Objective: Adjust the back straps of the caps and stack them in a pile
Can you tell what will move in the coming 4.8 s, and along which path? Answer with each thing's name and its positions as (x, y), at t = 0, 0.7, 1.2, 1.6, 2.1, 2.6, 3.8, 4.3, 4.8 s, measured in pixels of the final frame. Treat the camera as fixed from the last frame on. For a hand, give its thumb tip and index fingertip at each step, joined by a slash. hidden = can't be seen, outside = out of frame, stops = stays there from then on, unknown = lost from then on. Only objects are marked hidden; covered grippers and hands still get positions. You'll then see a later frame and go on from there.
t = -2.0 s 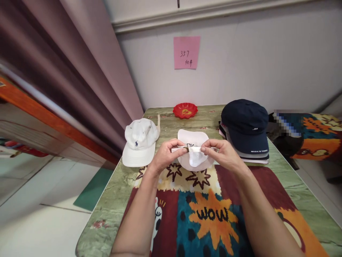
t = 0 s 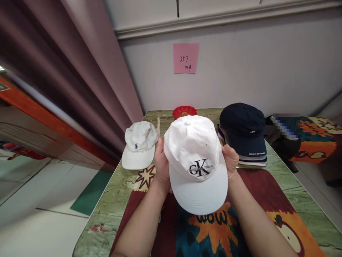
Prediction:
white CK logo cap: (196, 161) (204, 152) (179, 143) (182, 125) (246, 117) (244, 122) stops
white cap with navy polo logo: (139, 143) (139, 143) (139, 143) (139, 143) (139, 143) (139, 143) (139, 143) (140, 142) (132, 136)
left hand: (161, 137)/(182, 132) (172, 141)/(196, 139) (155, 135)/(172, 128) (155, 133)/(176, 128) (175, 138)/(187, 138) (177, 141)/(186, 140) (136, 141)/(129, 139) (140, 146)/(139, 147) (126, 136)/(126, 138)
right hand: (220, 142)/(205, 141) (215, 137)/(205, 140) (203, 137)/(190, 144) (206, 138)/(206, 134) (261, 137)/(265, 134) (270, 140)/(286, 137) (246, 134)/(252, 126) (240, 134)/(239, 129) unknown

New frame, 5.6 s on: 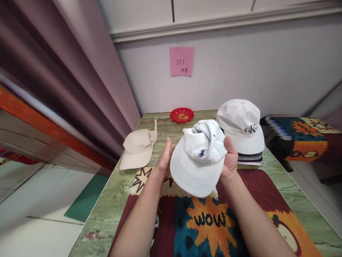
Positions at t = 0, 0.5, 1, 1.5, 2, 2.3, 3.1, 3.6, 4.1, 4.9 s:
white cap with navy polo logo: (199, 156) (196, 167) (196, 150) (193, 172) (192, 172) (193, 172) (195, 166) (191, 161) (191, 162) (193, 163)
left hand: (171, 138)/(183, 142) (160, 139)/(178, 137) (173, 146)/(171, 143) (187, 155)/(184, 156) (187, 153)/(185, 147) (191, 154)/(190, 151) (188, 152)/(188, 149) (188, 151)/(185, 145) (190, 153)/(188, 146) (192, 159)/(192, 152)
right hand: (226, 135)/(207, 133) (217, 139)/(208, 138) (213, 144)/(217, 139) (199, 164)/(198, 163) (191, 153)/(193, 155) (192, 152)/(195, 158) (206, 141)/(206, 146) (197, 146)/(198, 155) (195, 147)/(197, 157) (195, 154)/(199, 163)

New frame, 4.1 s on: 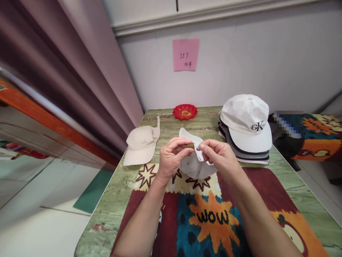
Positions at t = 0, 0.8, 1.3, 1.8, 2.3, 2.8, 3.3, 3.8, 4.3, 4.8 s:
left hand: (193, 150)/(191, 143) (196, 157)/(196, 149) (193, 155)/(194, 150) (192, 155)/(191, 150) (193, 155)/(193, 151) (188, 153)/(187, 148) (189, 154)/(188, 149) (186, 149)/(188, 152) (187, 151)/(183, 154) (174, 158)/(174, 155)
right hand: (199, 144)/(201, 154) (199, 152)/(202, 160) (196, 151)/(201, 159) (198, 149)/(201, 154) (194, 150)/(198, 157) (196, 151)/(199, 155) (199, 147)/(197, 155) (194, 155)/(196, 158) (206, 163)/(201, 152) (209, 163)/(202, 159)

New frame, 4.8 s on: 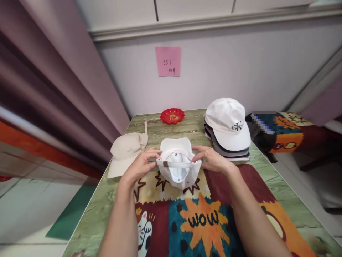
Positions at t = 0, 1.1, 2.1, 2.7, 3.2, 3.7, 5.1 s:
white cap with navy polo logo: (178, 163) (149, 147) (230, 118) (230, 121) stops
beige cap: (126, 151) (126, 151) (126, 151) (126, 151) (126, 151) (120, 158) (185, 153)
left hand: (163, 165)/(163, 162) (119, 141)/(129, 131) (163, 143)/(166, 143) (150, 141)/(151, 141) (122, 155)/(103, 158) (120, 163)/(106, 164) (169, 154)/(172, 156)
right hand: (198, 166)/(191, 162) (184, 156)/(182, 157) (239, 134)/(242, 132) (240, 134)/(262, 130) unknown

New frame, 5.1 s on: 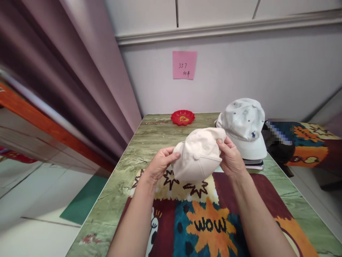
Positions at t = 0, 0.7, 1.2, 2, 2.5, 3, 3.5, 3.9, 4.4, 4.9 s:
beige cap: (198, 153) (188, 168) (187, 164) (191, 170) (197, 163) stops
left hand: (181, 153)/(183, 156) (179, 150)/(176, 153) (177, 152)/(177, 148) (189, 157)/(195, 151) (189, 156)/(188, 148) (192, 157)/(193, 149) (190, 157)/(191, 150) (191, 158)/(193, 152) stops
right hand: (216, 140)/(216, 134) (200, 166)/(198, 161) (201, 155)/(198, 140) (193, 153)/(191, 156) (208, 146)/(205, 149) (199, 150)/(202, 159) (198, 154)/(198, 159) (197, 155)/(197, 159) (199, 155)/(200, 158) (200, 156)/(200, 158)

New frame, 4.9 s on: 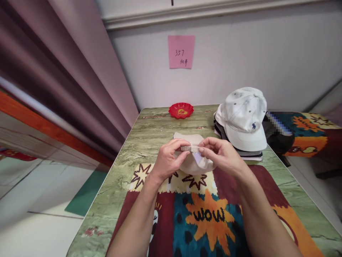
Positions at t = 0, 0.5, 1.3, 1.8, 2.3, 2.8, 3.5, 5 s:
left hand: (188, 152)/(192, 147) (190, 154)/(195, 149) (183, 149)/(183, 150) (187, 154)/(186, 153) (181, 151)/(180, 153) (175, 150)/(174, 153) (170, 153)/(175, 141) (149, 135)/(173, 129)
right hand: (198, 150)/(198, 151) (195, 151)/(197, 156) (201, 149)/(201, 153) (193, 153)/(194, 156) (199, 150)/(198, 151) (206, 165)/(203, 157) (205, 154)/(197, 149) (215, 132)/(194, 134)

